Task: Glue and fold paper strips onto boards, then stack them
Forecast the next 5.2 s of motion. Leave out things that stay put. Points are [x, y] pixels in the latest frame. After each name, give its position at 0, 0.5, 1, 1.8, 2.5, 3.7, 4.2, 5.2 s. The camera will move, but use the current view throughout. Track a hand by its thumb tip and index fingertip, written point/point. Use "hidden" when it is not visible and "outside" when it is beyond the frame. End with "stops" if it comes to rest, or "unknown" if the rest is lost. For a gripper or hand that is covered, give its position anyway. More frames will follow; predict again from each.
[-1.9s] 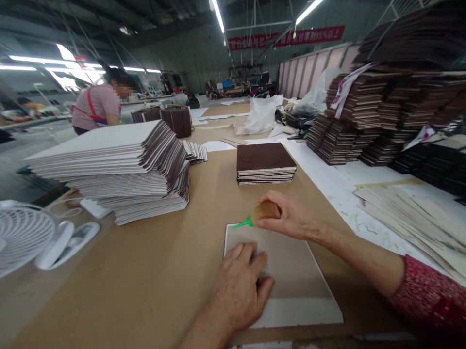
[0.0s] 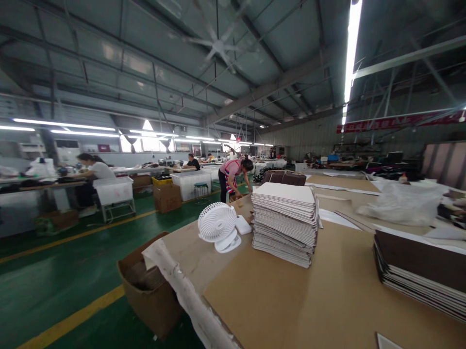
amber glue bottle with green nozzle: hidden hidden outside outside outside [448, 334] [445, 331] outside

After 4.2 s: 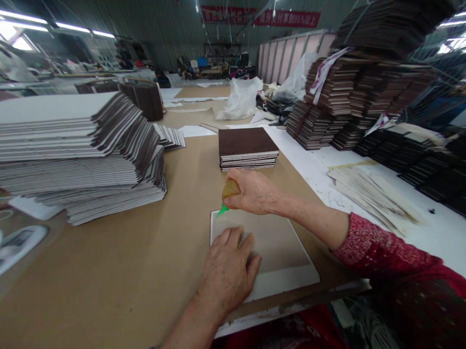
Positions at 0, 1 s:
amber glue bottle with green nozzle: [230, 191] [259, 184]
right hand: [229, 198]/[230, 187] [258, 193]/[258, 181]

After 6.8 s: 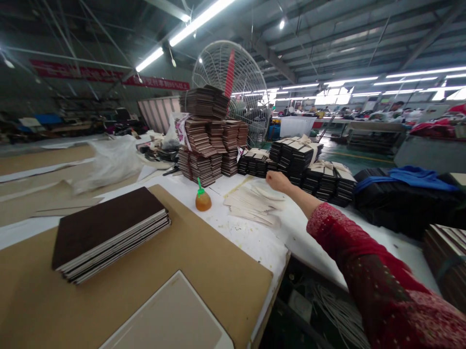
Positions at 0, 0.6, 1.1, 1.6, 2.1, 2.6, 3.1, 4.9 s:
white paper strip: hidden hidden [175, 328] outside outside outside [110, 337] [110, 342]
right hand: [264, 179]/[267, 180] [254, 177]/[256, 178] [160, 327]/[178, 313] outside/[166, 315] [172, 306]/[182, 305] [163, 289]/[173, 288] [160, 280]/[167, 282] [167, 282]/[165, 274]

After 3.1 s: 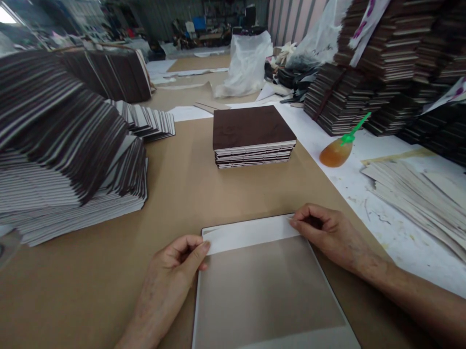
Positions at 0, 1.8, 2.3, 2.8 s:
right hand: [293, 220]/[296, 226] [290, 222]/[292, 215] [293, 224]/[290, 221] [297, 225]/[289, 229]

